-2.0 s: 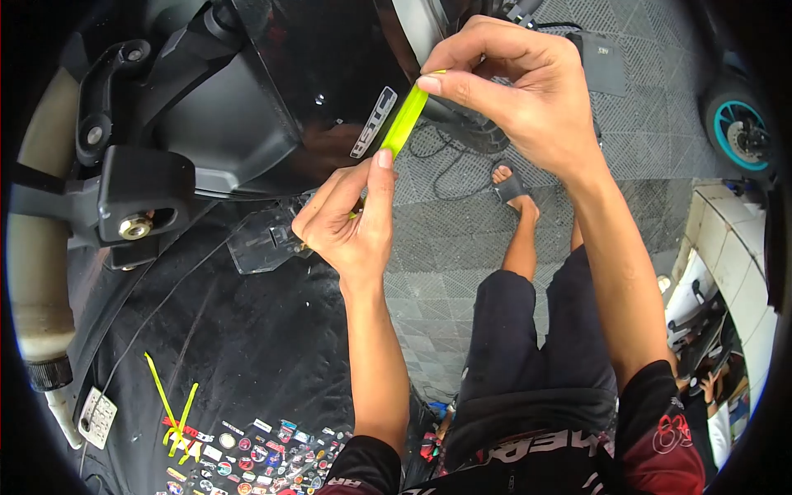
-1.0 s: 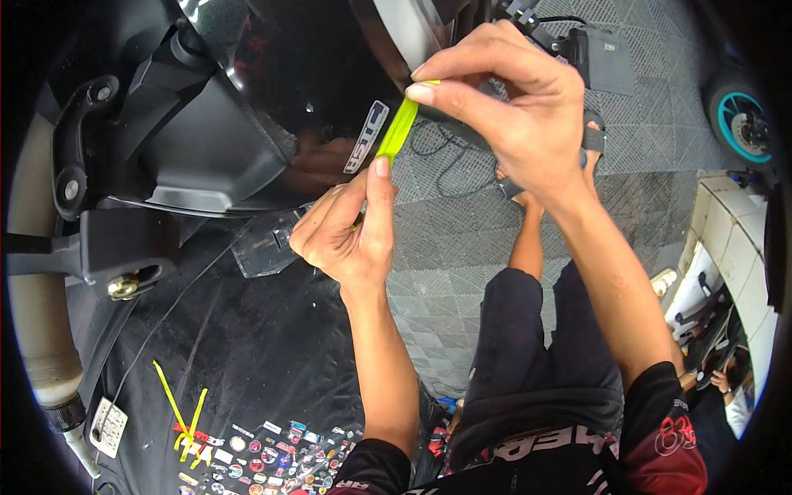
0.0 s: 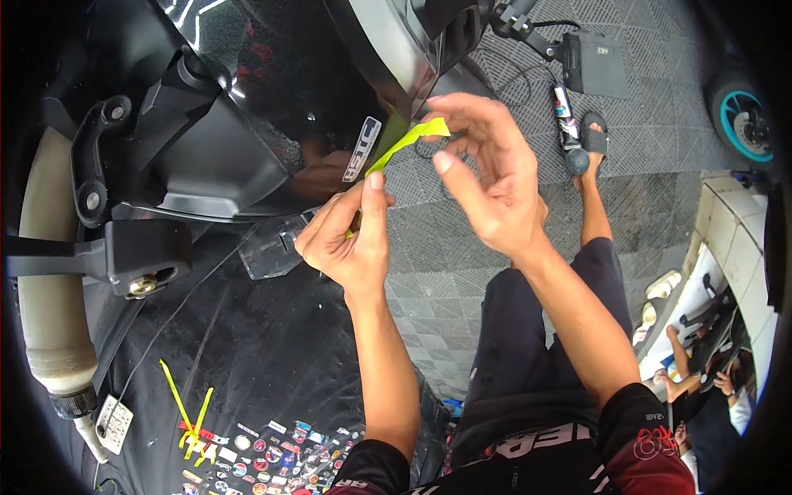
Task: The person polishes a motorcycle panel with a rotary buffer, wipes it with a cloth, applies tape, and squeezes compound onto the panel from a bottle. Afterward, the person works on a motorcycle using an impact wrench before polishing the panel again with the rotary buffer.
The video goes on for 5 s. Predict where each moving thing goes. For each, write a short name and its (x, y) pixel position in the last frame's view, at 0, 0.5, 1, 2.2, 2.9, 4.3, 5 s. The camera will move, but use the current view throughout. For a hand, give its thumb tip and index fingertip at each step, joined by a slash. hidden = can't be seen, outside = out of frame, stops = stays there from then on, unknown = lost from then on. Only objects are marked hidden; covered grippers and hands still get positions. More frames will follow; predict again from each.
long neon yellow tape strip: (401, 144) (396, 141) (393, 138) (390, 131) (387, 130) (369, 166) (376, 154)
short neon yellow tape piece: (350, 233) (351, 233) (352, 232) (349, 232) (345, 233) (332, 240) (336, 243)
left hand: (373, 174)/(375, 175) (379, 173)/(379, 174) (373, 169)/(375, 172) (369, 167)/(371, 171) (364, 168)/(372, 172) (355, 189)/(360, 186) (356, 193)/(360, 196)
right hand: (434, 152)/(438, 103) (419, 119)/(417, 99) (413, 116)/(414, 97) (394, 102)/(417, 86) (376, 156)/(416, 98) (374, 160)/(410, 106) (367, 175)/(411, 103)

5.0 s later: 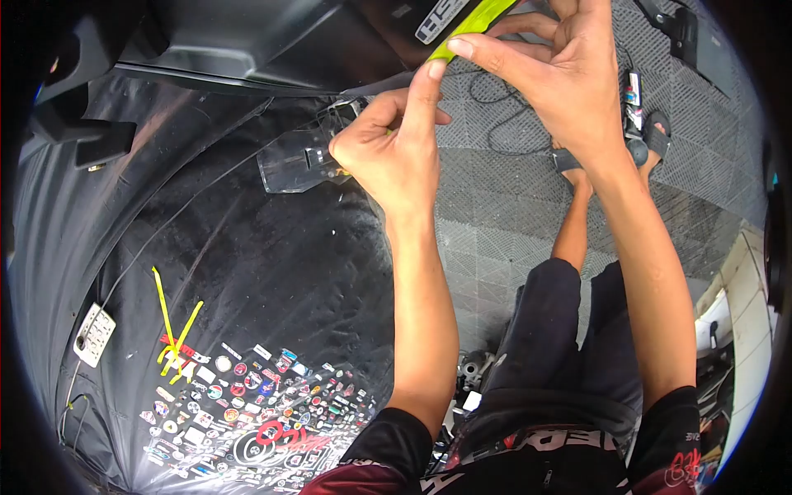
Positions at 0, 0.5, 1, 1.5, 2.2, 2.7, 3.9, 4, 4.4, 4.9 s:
long neon yellow tape strip: (475, 24) (471, 28) (486, 15) (473, 33) (490, 15) stops
short neon yellow tape piece: (387, 129) (389, 135) (388, 128) hidden hidden (601, 241) (485, 62) (481, 61) (473, 59) (473, 53)
left hand: (432, 70)/(433, 78) (427, 74)/(432, 77) (421, 71)/(427, 74) (400, 78)/(408, 103) (384, 118)/(427, 106) (555, 208)/(571, 137) (461, 79)/(462, 72) (459, 76)/(457, 70) (451, 76)/(452, 73) (447, 75)/(443, 77)
right hand: (466, 32)/outside (468, 37)/outside (467, 40)/outside (504, 7)/outside outside/(566, 19) (593, 228)/(588, 217) (515, 56)/(515, 35) (513, 59)/(512, 38) (512, 44)/(519, 29) (501, 41)/(520, 25)

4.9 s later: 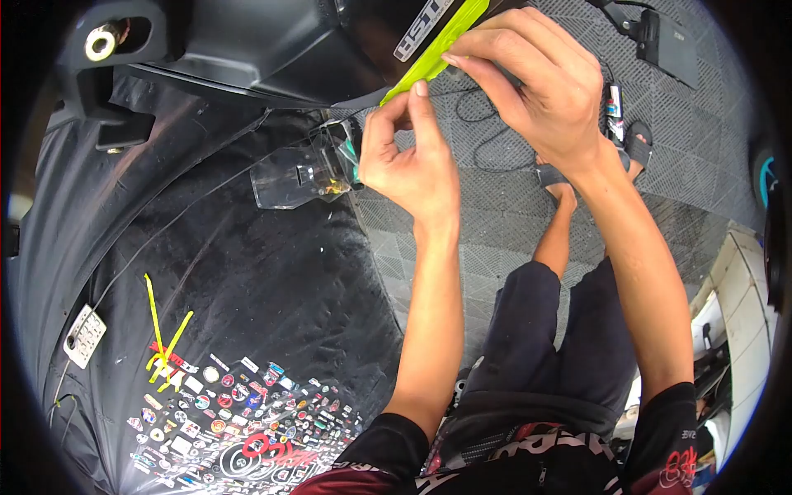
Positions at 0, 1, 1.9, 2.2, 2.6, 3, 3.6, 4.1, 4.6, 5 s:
rotary buffer with green and red pad: (615, 121) (615, 121) (630, 120) (650, 151) outside outside outside (217, 337) (313, 313) (291, 295)
white compound squeeze bottle: hidden hidden hidden hidden hidden hidden hidden outside (432, 283) (450, 270)
left hand: (416, 90)/(413, 92) (491, 134)/(452, 99) (633, 270)/(628, 238) (628, 269)/(614, 245) (561, 475)/(559, 455) outside outside (225, 365)/(210, 314) (299, 333)/(301, 291) (284, 310)/(288, 275)
right hand: (451, 57)/(465, 42) (583, 202)/(597, 206) (616, 170)/(613, 150) (624, 203)/(627, 179) outside unknown

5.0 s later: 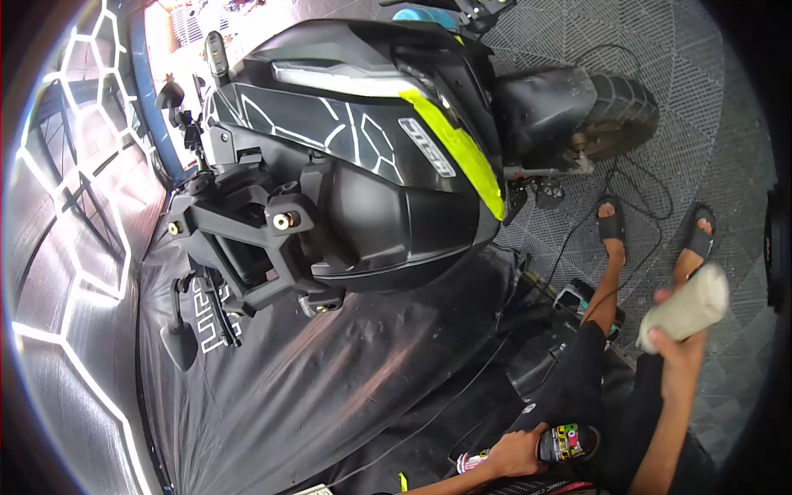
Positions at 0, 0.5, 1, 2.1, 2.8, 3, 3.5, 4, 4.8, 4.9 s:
rotary buffer with green and red pad: (551, 445) (488, 413) (469, 393) (472, 389) (475, 391) (472, 391) (451, 399) (461, 378) (606, 243) (603, 250)
white compound squeeze bottle: (684, 309) (461, 133) (367, 108) (570, 187) (554, 99) (563, 138) (295, 358) (249, 278) (254, 264) (254, 264)
left hand: (542, 462)/(545, 427) (487, 434)/(490, 400) (469, 413)/(476, 378) (467, 408)/(470, 374) (470, 412)/(473, 371) (469, 413)/(473, 372) (453, 419)/(458, 377) (449, 419)/(448, 362) (622, 356)/(539, 261) (627, 387)/(625, 306)
right hand: (656, 335)/(682, 284) (351, 213)/(342, 81) (287, 192)/(265, 111) (481, 209)/(530, 123) (455, 120)/(484, 53) (471, 149)/(505, 85) (234, 375)/(264, 357) (182, 313)/(226, 296) (607, 344)/(625, 267) (673, 278)/(636, 247)

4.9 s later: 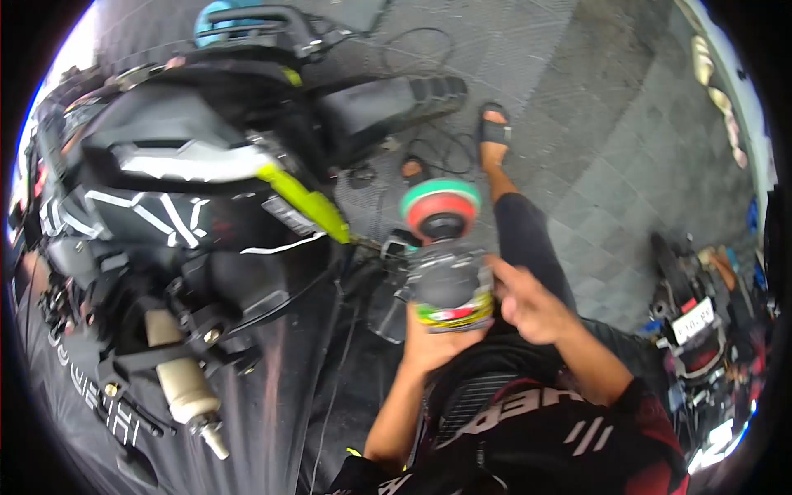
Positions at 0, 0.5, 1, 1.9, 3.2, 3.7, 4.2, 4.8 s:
rotary buffer with green and red pad: (448, 277) (531, 302) (474, 239) (396, 269) (517, 156) (484, 70) stops
left hand: (487, 333)/(465, 285) (517, 367)/(508, 316) (501, 305)/(483, 269) (375, 336)/(402, 297) (529, 195)/(500, 197) (499, 100)/(478, 98) (489, 146)/(476, 145) (539, 77)/(526, 83)
right hand: (499, 296)/(467, 259) (533, 143)/(482, 170) (549, 292)/(488, 243) (428, 288)/(401, 258) (539, 205)/(519, 211) (573, 183)/(559, 182) (572, 172)/(560, 178) (652, 97)/(636, 106)

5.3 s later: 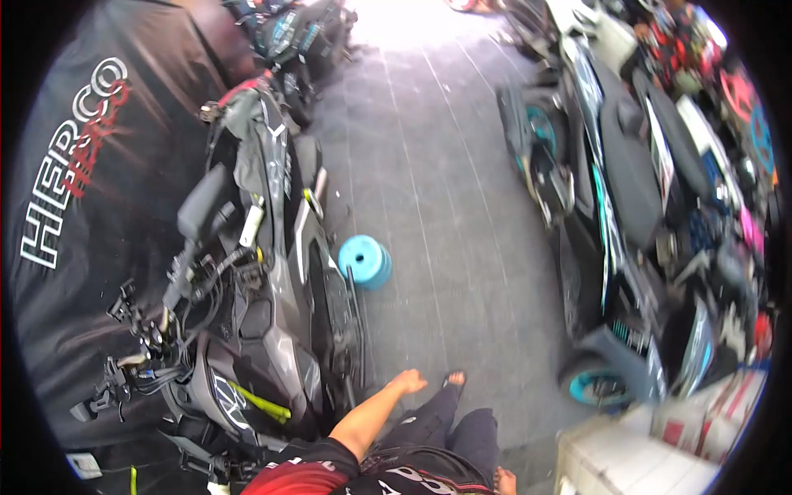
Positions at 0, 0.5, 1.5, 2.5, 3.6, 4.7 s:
left hand: (425, 382)/(419, 379) (371, 265)/(372, 278) (223, 74)/(221, 78) (182, 70)/(183, 73) (184, 70)/(187, 77) (242, 46)/(241, 50)
right hand: (497, 472)/(493, 471) (528, 214)/(532, 221) (334, 39)/(337, 40) (245, 42)/(252, 37) (243, 39)/(249, 40) (264, 19)/(266, 20)

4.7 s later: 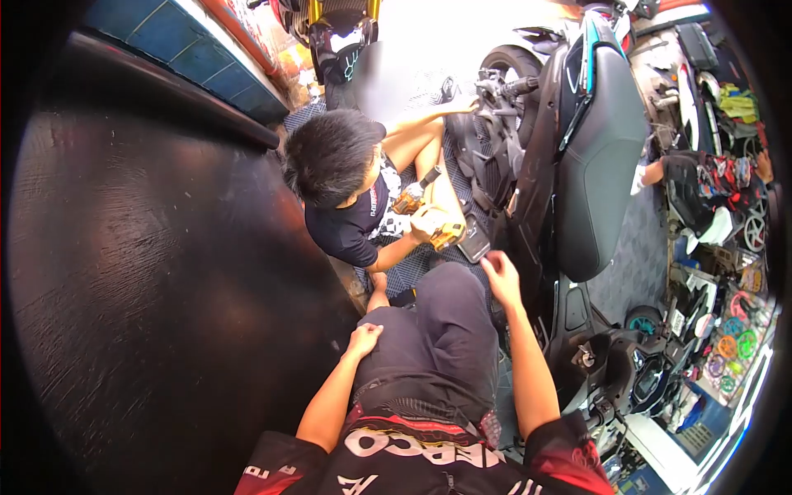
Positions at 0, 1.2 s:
orange impact wrench: (431, 218) (498, 263)
left hand: (381, 327)/(376, 330) (435, 261)/(431, 252)
right hand: (482, 261)/(489, 259) (489, 278)/(489, 260)

